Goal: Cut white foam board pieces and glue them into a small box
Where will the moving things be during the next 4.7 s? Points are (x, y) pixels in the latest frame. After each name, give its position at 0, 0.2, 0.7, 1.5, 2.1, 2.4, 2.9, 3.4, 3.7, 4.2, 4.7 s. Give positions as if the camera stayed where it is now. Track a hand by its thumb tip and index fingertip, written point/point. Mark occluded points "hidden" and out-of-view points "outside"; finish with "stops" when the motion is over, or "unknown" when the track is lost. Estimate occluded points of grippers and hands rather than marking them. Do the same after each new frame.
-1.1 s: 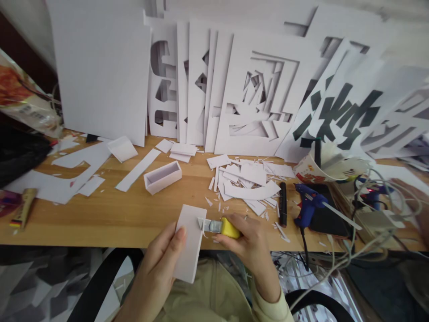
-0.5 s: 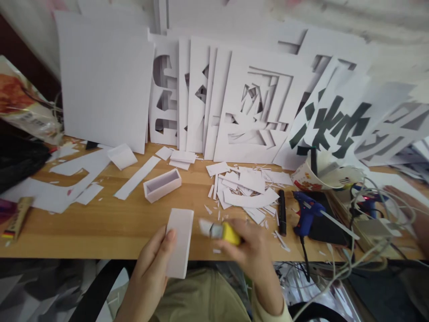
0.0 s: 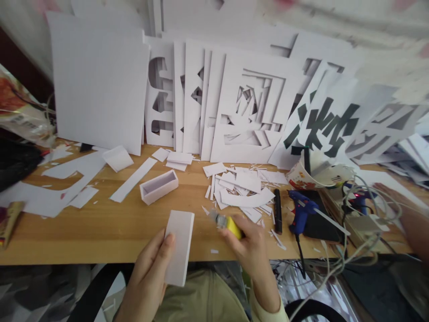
white rectangular foam board piece: (179, 247) (182, 247) (195, 250) (193, 232) (166, 242) (165, 242) (161, 248) (164, 245) (161, 243) stops
yellow utility knife: (231, 225) (212, 253) (219, 248) (231, 240) (216, 261) (214, 261) (226, 242) (215, 245) (224, 240) (212, 254) (219, 255)
left hand: (172, 230)/(172, 228) (174, 231)/(176, 229) (201, 237)/(194, 250) (199, 230)/(193, 244) (175, 229)/(164, 264) (175, 229)/(162, 264) (173, 233)/(154, 276) (180, 234)/(154, 278) (172, 232)/(155, 268) (173, 229)/(159, 264) (178, 232)/(156, 267)
right hand: (215, 234)/(223, 240) (195, 263)/(211, 257) unknown

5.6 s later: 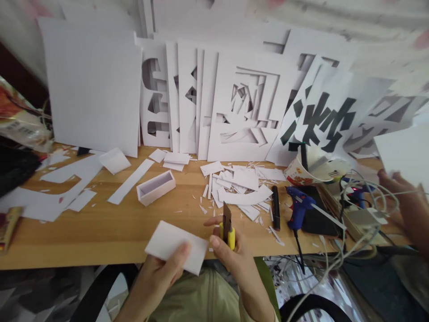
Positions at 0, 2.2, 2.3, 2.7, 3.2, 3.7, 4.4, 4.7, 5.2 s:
white rectangular foam board piece: hidden (201, 179) (201, 173) (194, 184) (187, 175) (191, 167) (192, 169) (190, 170) (187, 169)
yellow utility knife: (229, 234) (232, 189) (234, 178) (226, 206) (223, 197) (222, 186) (225, 182) (224, 179) (224, 175)
right hand: (206, 237)/(206, 236) (232, 179)/(218, 190) (238, 173)/(222, 185) (222, 206)/(226, 220) (214, 192)/(224, 210) (214, 178)/(224, 200) (222, 171)/(226, 196) (222, 169)/(225, 192) (221, 164)/(225, 187)

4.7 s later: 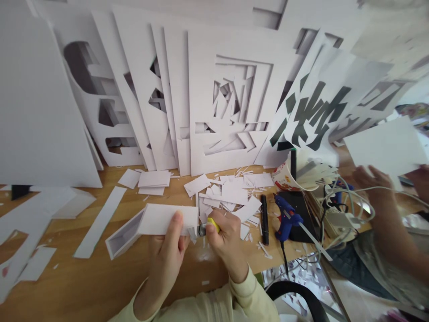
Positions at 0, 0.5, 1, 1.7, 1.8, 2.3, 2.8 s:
white rectangular foam board piece: (168, 220) (163, 226) (153, 243) (156, 231) (157, 232) (162, 238) (163, 240)
yellow utility knife: (210, 225) (210, 219) (206, 199) (203, 242) (203, 243) (210, 246) (217, 249)
left hand: (180, 212)/(171, 237) (176, 216)/(162, 249) (170, 223)/(156, 249) (165, 216)/(164, 216) (165, 217)/(165, 218) (178, 224)/(172, 231) (180, 227)/(177, 238)
right hand: (207, 222)/(213, 235) (205, 213)/(212, 228) (207, 198)/(215, 219) (196, 239)/(207, 250) (196, 239)/(207, 252) (202, 241)/(209, 254) (217, 239)/(224, 256)

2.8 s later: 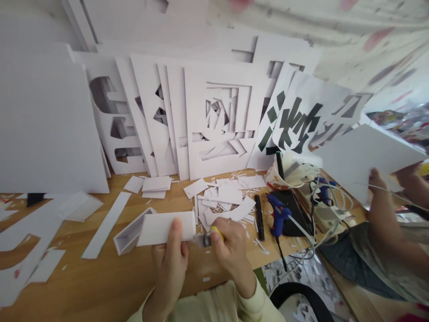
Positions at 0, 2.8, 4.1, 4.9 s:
white rectangular foam board piece: (167, 228) (175, 223) (220, 239) (206, 217)
yellow utility knife: (213, 234) (218, 227) (259, 255) (241, 239)
left hand: (181, 216)/(179, 228) (193, 225)/(184, 218) (200, 232)/(197, 262) (193, 217)/(188, 246)
right hand: (213, 223)/(220, 242) (205, 235)/(211, 235) (251, 251)/(245, 251) (220, 241)/(228, 234)

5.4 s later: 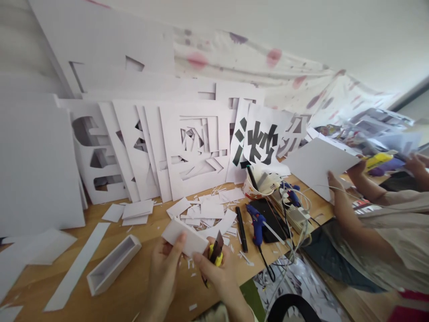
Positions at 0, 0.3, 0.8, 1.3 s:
yellow utility knife: (214, 256) (213, 244) (199, 245) (202, 232)
left hand: (185, 233)/(181, 235) (180, 224)/(180, 236) (178, 227)/(180, 237) (184, 226)/(183, 241)
right hand: (193, 252)/(203, 260) (204, 248)/(200, 252) (199, 232)/(205, 251) (203, 219)/(209, 238)

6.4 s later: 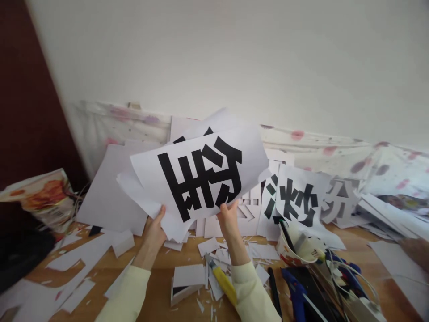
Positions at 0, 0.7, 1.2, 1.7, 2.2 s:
bunch of paper sheets printed with black 玺: (199, 176) (164, 181) (156, 174) (145, 184) (147, 190)
left hand: (167, 205)/(163, 200) (125, 188)/(124, 187) (126, 183)/(121, 178) (119, 179)/(118, 179) (123, 178)/(122, 179)
right hand: (218, 200)/(224, 190) (185, 182)/(188, 179) (172, 179)/(176, 174) (168, 174)/(170, 174) (182, 177)/(183, 173)

